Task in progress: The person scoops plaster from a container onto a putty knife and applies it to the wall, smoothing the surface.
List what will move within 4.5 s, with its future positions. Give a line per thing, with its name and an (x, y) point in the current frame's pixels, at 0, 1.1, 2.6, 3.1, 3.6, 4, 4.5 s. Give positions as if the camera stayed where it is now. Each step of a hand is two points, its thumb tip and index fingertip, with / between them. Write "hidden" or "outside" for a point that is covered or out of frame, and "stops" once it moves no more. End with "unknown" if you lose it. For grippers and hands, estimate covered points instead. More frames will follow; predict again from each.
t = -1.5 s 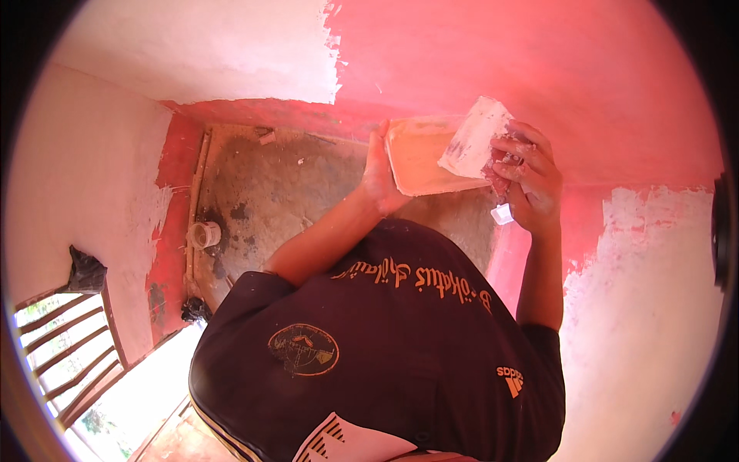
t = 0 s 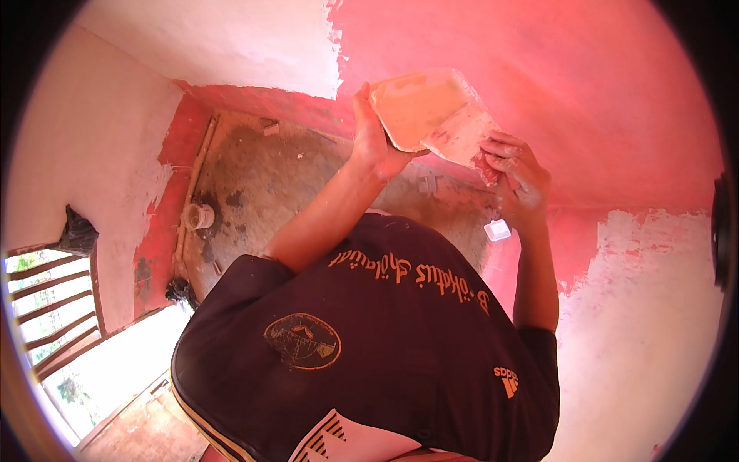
rectangular plastic plaster container: (418, 107) (430, 111) (293, 86) (286, 86) (291, 87) (297, 85) (298, 81)
wide putty knife: (465, 139) (473, 141) (316, 110) (301, 110) (281, 132) (273, 141) (291, 126)
left hand: (362, 83)/(420, 80) (369, 84)/(431, 87) (248, 79)/(292, 61) (241, 79)/(287, 63) (245, 79)/(288, 64) (249, 75)/(293, 62) (249, 74)/(295, 61)
right hand: (498, 166)/(489, 160) (499, 169)/(496, 168) (337, 131)/(333, 132) (320, 130)/(320, 135) (293, 154)/(299, 151) (286, 165)/(291, 162) (305, 153)/(312, 143)

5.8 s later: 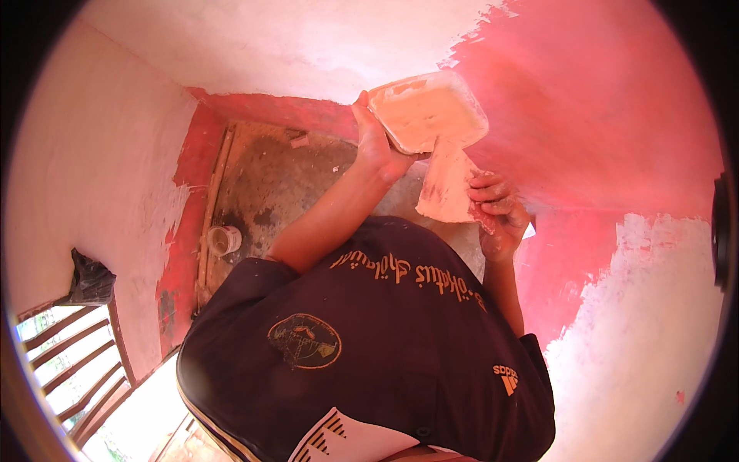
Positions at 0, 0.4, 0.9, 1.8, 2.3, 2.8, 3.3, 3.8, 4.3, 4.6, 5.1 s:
rectangular plastic plaster container: (428, 112) (430, 111) (425, 111) (420, 112) (418, 122) (419, 117) (425, 129) (426, 134) (427, 136) (430, 143) (431, 149)
wide putty knife: (453, 185) (462, 167) (478, 186) (526, 133) (474, 111) (468, 138) (447, 159) (438, 157) (438, 160) (438, 145) (438, 159)
left hand: (361, 94)/(414, 85) (361, 88)/(419, 81) (359, 91)/(414, 83) (356, 96)/(400, 85) (360, 91)/(416, 89) (353, 99)/(399, 89) (358, 107)/(410, 98) (365, 108)/(416, 102) (366, 109)/(420, 103) (375, 113)/(428, 110) (374, 116)/(432, 118)
right hand: (473, 212)/(484, 211) (493, 199)/(497, 195) (494, 219)/(502, 217) (544, 163)/(549, 160) (512, 132)/(514, 128) (495, 146)/(491, 135) (465, 161)/(457, 151) (459, 151)/(452, 143) (460, 150)/(453, 140) (459, 143)/(451, 130) (460, 155)/(452, 146)

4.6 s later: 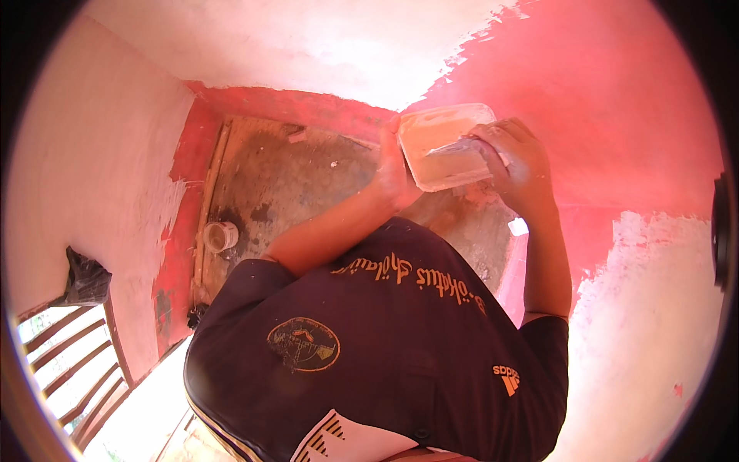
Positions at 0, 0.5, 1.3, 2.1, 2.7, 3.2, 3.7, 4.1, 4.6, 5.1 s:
rectangular plastic plaster container: (448, 144) (448, 150) (462, 163) (524, 171) (541, 171) (546, 175) (523, 150) (487, 124) (443, 102) (430, 98)
wide putty knife: (461, 148) (461, 161) (468, 188) (552, 188) (569, 194) (572, 193) (552, 160) (511, 122) (469, 99) (449, 99)
left hand: (396, 113)/(446, 112) (395, 116)/(449, 121) (410, 128)/(459, 130) (486, 136)/(519, 141) (505, 144)/(537, 146) (513, 146)/(543, 148) (479, 118)/(518, 122) (437, 86)/(479, 95) (386, 73)/(430, 76) (381, 64)/(425, 70)
right hand: (481, 146)/(473, 134) (481, 158)/(474, 149) (490, 186)/(482, 175) (566, 189)/(566, 178) (579, 192)/(578, 182) (583, 192)/(582, 183) (566, 161)/(566, 149) (528, 122)/(525, 111) (494, 97)/(493, 88) (479, 99)/(479, 90)

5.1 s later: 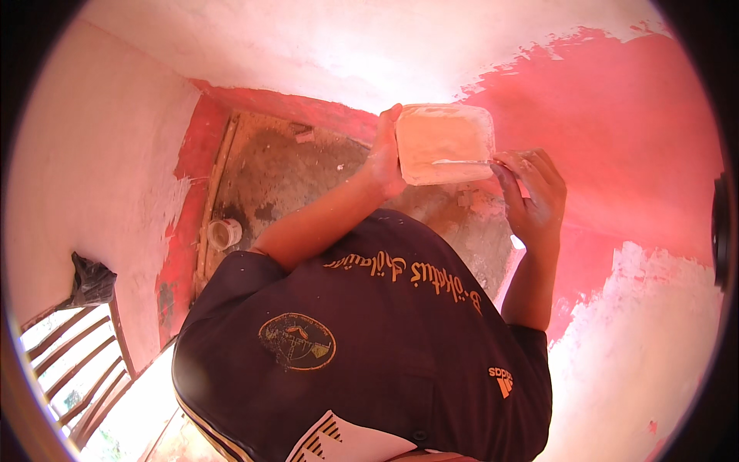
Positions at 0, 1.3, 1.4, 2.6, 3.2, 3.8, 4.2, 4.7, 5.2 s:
rectangular plastic plaster container: (446, 143) (440, 145) (438, 142) (435, 147) (437, 146) stops
wide putty knife: (466, 163) (431, 156) (430, 155) (440, 158) (439, 158) (426, 157) (411, 166) (411, 170) (425, 155)
left hand: (397, 102)/(444, 108) (394, 104)/(444, 114) (392, 103)/(442, 113) (383, 109)/(432, 116) (385, 108)/(433, 115) (375, 105)/(428, 108) (381, 108)/(430, 115) stops
right hand: (498, 165)/(500, 158) (453, 163)/(442, 146) (453, 162)/(440, 145) (464, 157)/(458, 147) (467, 157)/(462, 145) (450, 156)/(448, 147) (431, 166)/(424, 156) (438, 168)/(429, 158) (458, 154)/(453, 146)

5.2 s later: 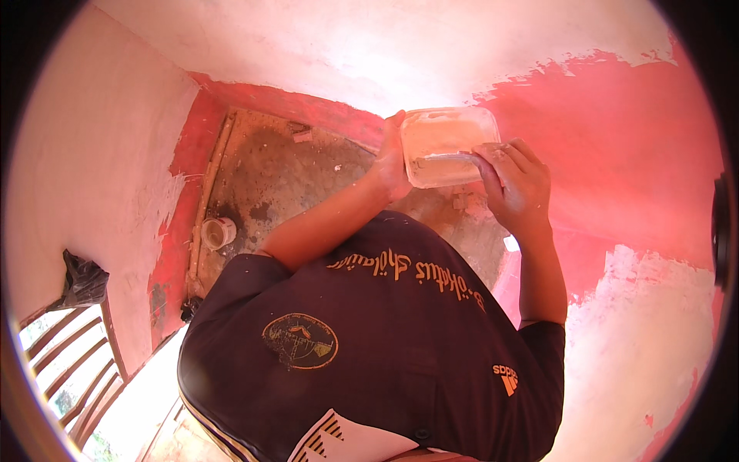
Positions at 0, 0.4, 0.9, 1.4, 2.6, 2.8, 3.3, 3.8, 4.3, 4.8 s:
rectangular plastic plaster container: (450, 146) (463, 151) (508, 175) (535, 196) (531, 196) (519, 182) (482, 144) (440, 128) (425, 120) (415, 126)
wide putty knife: (450, 159) (468, 177) (515, 193) (550, 213) (551, 210) (542, 204) (495, 168) (442, 141) (427, 112) (417, 122)
left hand: (402, 109)/(446, 116) (413, 114)/(467, 119) (469, 137)/(507, 146) (508, 161)/(539, 170) (504, 168)/(528, 165) (490, 154)/(509, 150) (440, 107)/(478, 112) (395, 88)/(444, 99) (380, 82)/(424, 90) (365, 88)/(417, 92)
right hand: (481, 160)/(478, 152) (489, 184)/(485, 173) (532, 196)/(530, 185) (561, 213)/(559, 206) (562, 209)/(559, 203) (560, 198)/(557, 191) (513, 161)/(506, 151) (461, 136)/(455, 128) (448, 108)/(442, 100) (441, 118)/(433, 111)

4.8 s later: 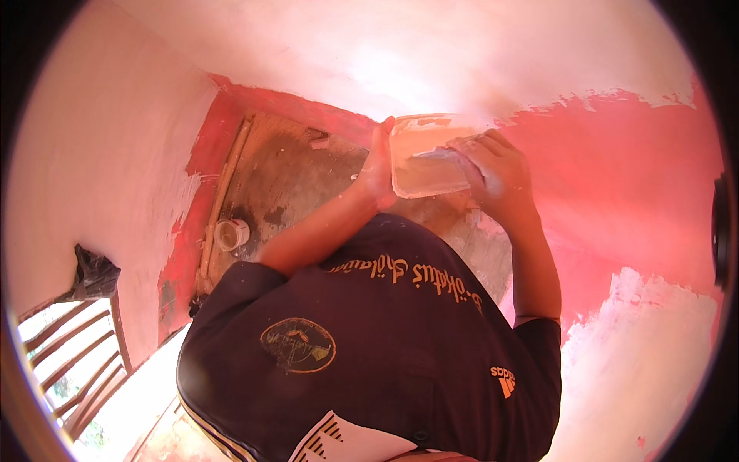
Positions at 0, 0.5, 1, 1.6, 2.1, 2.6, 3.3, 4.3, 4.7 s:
rectangular plastic plaster container: (436, 155) (426, 146) (437, 143) (441, 147) (432, 152) (430, 151) (424, 144) (432, 155) (444, 164)
wide putty knife: (440, 155) (433, 159) (443, 160) (449, 146) (442, 137) (441, 139) (421, 157) (423, 164) (452, 147)
left hand: (390, 115)/(440, 120) (375, 113)/(425, 115) (384, 107)/(432, 112) (392, 111)/(439, 117) (386, 117)/(436, 119) (389, 116)/(425, 124) (382, 114)/(425, 119) (399, 121)/(440, 131) (409, 123)/(448, 134)
right hand: (463, 153)/(455, 145) (451, 173)/(439, 157) (471, 165)/(464, 151) (475, 147)/(469, 136) (464, 136)/(457, 126) (456, 135)/(452, 128) (440, 164)/(426, 151) (443, 164)/(437, 153) (471, 157)/(462, 140)

